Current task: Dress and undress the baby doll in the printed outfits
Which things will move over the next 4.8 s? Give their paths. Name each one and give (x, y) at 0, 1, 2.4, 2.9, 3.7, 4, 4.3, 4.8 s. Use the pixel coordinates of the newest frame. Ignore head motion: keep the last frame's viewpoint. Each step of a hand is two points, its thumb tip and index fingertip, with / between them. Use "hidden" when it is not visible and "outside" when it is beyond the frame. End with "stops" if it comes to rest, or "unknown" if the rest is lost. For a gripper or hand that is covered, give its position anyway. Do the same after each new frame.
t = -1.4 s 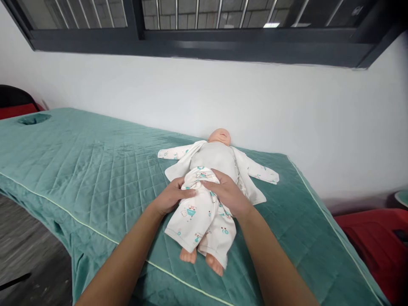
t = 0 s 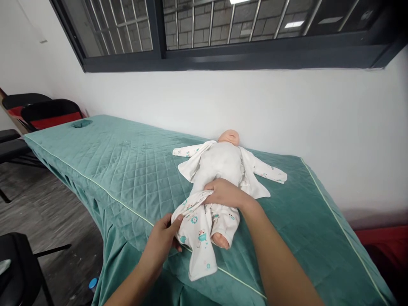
white printed baby pants: (203, 224) (205, 205) (216, 190) (213, 187) (214, 191) (214, 194) stops
left hand: (187, 214)/(184, 227) (193, 174)/(193, 176) (221, 157)/(219, 165) (216, 156)/(209, 159) (201, 163)/(199, 162) (203, 160)/(200, 160) (203, 159)/(202, 159) (202, 166)/(204, 167)
right hand: (202, 201)/(208, 202) (208, 188)/(206, 186) (237, 161)/(239, 164) (234, 162)/(237, 167) (239, 167)/(243, 167) (240, 178)/(241, 177) (240, 181)/(240, 179) unknown

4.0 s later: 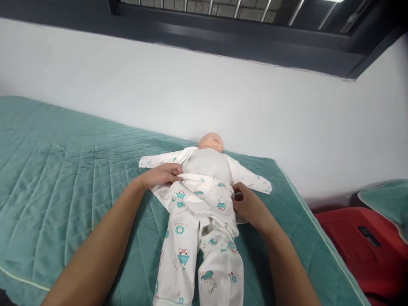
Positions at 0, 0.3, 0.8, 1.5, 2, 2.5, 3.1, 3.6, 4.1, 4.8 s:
left hand: (184, 180)/(179, 178) (183, 175)/(182, 174) (182, 186)/(184, 185) (183, 185)/(191, 182) (183, 186)/(189, 184) (186, 182)/(192, 180) (191, 183)/(197, 172) (195, 179)/(199, 175) (193, 178)/(197, 177) (183, 167)/(187, 165)

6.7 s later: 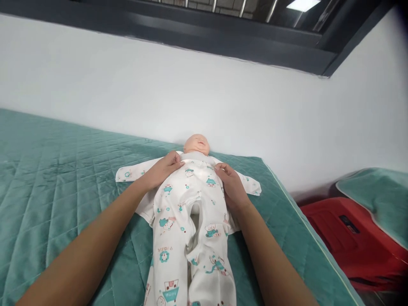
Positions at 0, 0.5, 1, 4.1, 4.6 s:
left hand: (184, 161)/(178, 165) (177, 165)/(171, 168) (169, 182)/(172, 179) (184, 168)/(189, 174) unknown
right hand: (216, 167)/(217, 170) (218, 180)/(220, 182) (220, 190)/(220, 188) (209, 182)/(207, 179) (212, 180)/(210, 176)

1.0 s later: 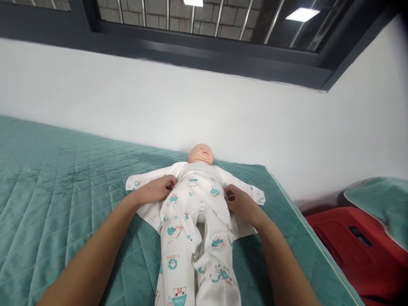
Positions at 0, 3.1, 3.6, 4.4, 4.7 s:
left hand: (175, 192)/(178, 189) (190, 179)/(194, 185) unknown
right hand: (224, 199)/(224, 198) (213, 192)/(211, 188) (216, 190)/(214, 186) (225, 188)/(223, 183) (222, 188)/(219, 183)

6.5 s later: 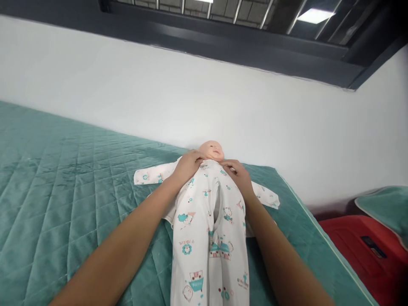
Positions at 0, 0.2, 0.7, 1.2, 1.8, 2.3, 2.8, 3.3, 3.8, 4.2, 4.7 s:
white printed baby pants: (210, 221) (209, 231) (209, 236) (214, 233) (212, 231) (212, 235) (220, 261) (221, 268) (227, 296) (214, 290) (215, 266)
left hand: (203, 160)/(207, 160) (198, 167)/(204, 167) (181, 241)/(194, 228) (201, 237)/(205, 218) (189, 230)/(191, 227) (172, 240)/(174, 242) outside outside outside outside outside
right hand: (224, 166)/(222, 165) (230, 180)/(223, 170) (236, 250)/(226, 232) (238, 238)/(227, 229) (244, 249)/(234, 243) (251, 251)/(247, 261) outside outside outside outside outside

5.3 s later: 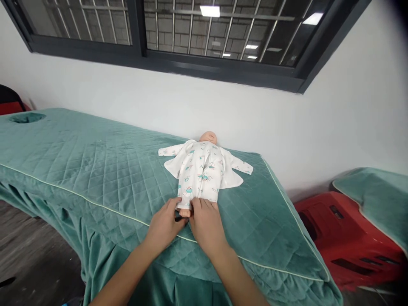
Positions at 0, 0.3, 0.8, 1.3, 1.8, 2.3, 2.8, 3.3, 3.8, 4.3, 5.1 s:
white printed baby pants: (201, 174) (201, 175) (201, 175) (202, 176) (202, 176) (202, 177) (202, 178) (203, 176) (207, 178) stops
left hand: (183, 215)/(183, 200) (184, 213)/(182, 202) (180, 211)/(183, 206) (185, 213)/(183, 209) (177, 215)/(180, 215) (176, 219)/(177, 217) (187, 215)/(186, 215) (197, 214)/(204, 209) (203, 209)/(205, 210) (203, 221)/(213, 212) (207, 219)/(208, 218)
right hand: (194, 211)/(191, 209) (196, 211)/(192, 211) (189, 212)/(190, 207) (198, 216)/(192, 215) (197, 215)/(192, 213) (198, 218)/(193, 217) (196, 220)/(192, 217) (214, 220)/(211, 213) (224, 217)/(221, 217) (221, 229)/(216, 227) (214, 228)/(211, 227)

